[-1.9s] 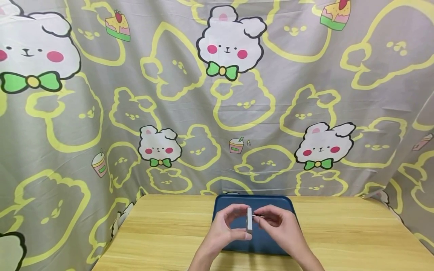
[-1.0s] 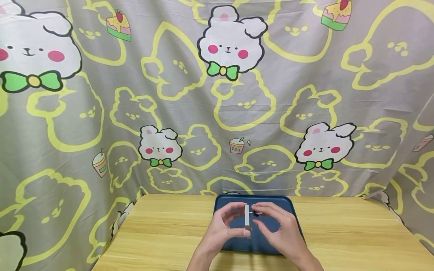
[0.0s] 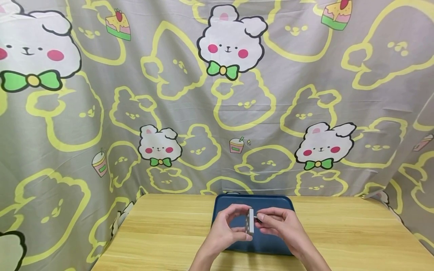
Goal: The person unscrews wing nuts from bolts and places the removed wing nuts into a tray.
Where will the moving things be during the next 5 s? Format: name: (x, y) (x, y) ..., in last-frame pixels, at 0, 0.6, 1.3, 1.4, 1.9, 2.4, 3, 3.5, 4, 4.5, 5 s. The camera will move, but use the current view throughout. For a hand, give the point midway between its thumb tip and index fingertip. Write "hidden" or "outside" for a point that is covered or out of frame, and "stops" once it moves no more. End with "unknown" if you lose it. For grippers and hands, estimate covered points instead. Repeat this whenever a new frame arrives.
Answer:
right hand: (259, 215) (258, 216) (255, 221) (256, 221) (260, 211) (260, 213) (258, 216) (254, 218) (256, 224) (259, 214) (260, 209)

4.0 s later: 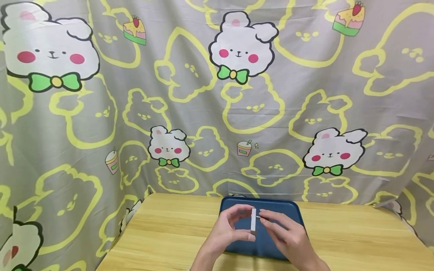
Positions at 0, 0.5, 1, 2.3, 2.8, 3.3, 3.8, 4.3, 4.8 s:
right hand: (263, 227) (266, 217) (266, 212) (265, 219) (265, 224) (267, 215) (267, 214) (266, 219) (266, 221)

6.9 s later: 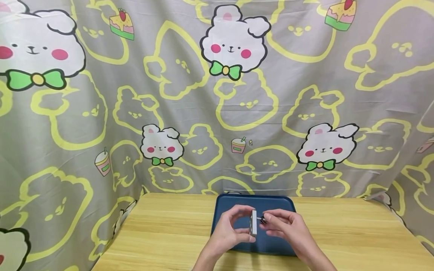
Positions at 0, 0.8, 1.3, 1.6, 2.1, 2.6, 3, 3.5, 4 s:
right hand: (266, 215) (265, 219) (265, 220) (264, 222) (264, 226) (263, 224) (270, 212) (266, 218) (266, 220)

